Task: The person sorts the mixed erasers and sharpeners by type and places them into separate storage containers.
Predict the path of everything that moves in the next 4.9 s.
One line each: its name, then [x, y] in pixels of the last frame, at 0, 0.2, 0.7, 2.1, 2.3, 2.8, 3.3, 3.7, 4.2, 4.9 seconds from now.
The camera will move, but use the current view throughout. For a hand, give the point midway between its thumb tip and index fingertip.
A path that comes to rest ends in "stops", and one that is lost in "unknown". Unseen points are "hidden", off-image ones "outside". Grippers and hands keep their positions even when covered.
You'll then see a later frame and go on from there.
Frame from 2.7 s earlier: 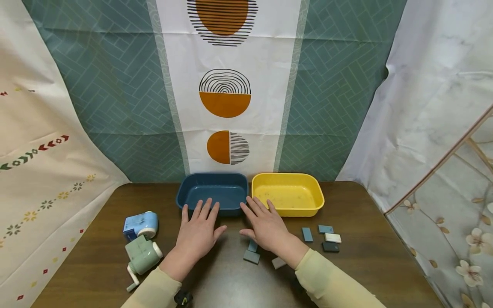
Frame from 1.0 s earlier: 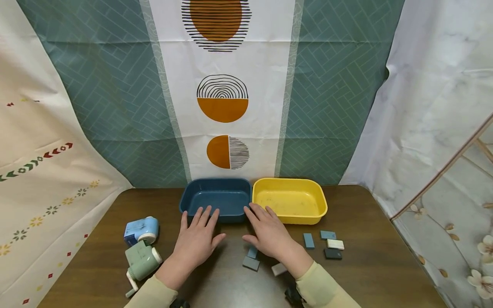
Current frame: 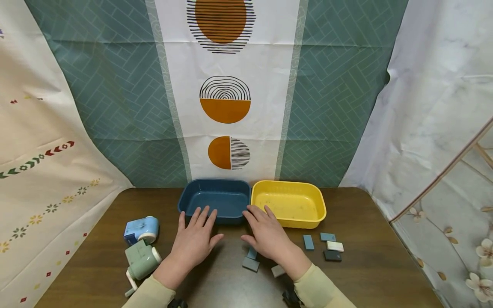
left hand: [217, 223] [217, 223] [211, 225] [175, 237] [173, 240] [163, 248] [156, 254] [152, 256] [147, 256] [145, 256]

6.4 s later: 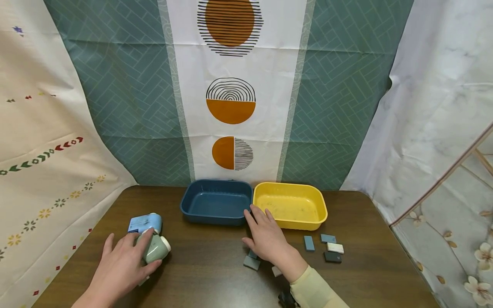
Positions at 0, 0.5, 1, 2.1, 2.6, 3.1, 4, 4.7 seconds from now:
green hand-crank pencil sharpener: [155, 249] [164, 241] [172, 232] [189, 212] [194, 203] [200, 196] [207, 189] [209, 189]
left hand: [154, 248] [162, 239] [171, 229] [188, 210] [192, 200] [198, 193] [205, 187] [207, 187]

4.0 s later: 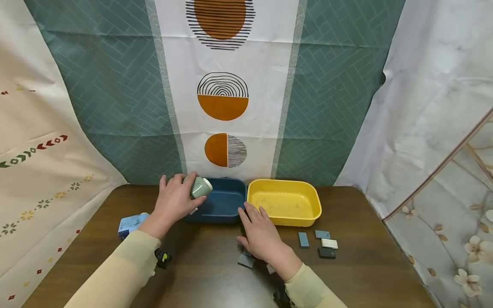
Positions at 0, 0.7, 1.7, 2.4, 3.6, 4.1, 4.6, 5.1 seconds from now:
left hand: [197, 185] [199, 185] [201, 187] [201, 192] stops

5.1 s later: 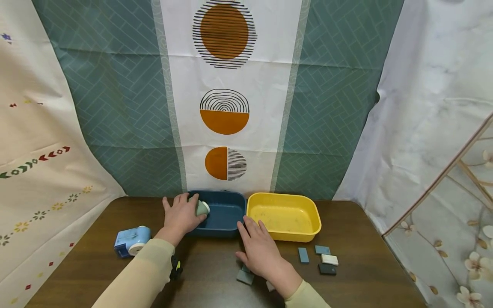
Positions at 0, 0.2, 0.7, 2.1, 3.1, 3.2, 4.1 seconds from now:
left hand: [198, 206] [198, 205] [198, 204] [199, 198] [191, 202] [190, 203] [178, 208]

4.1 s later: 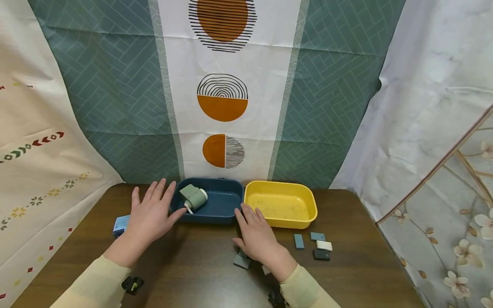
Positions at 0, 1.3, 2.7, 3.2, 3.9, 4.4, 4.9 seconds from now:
light blue pencil sharpener: [121, 224] [121, 224] [121, 224] [121, 224] [121, 224] [135, 225] [139, 229]
left hand: [176, 197] [158, 206] [142, 217] [138, 221] stops

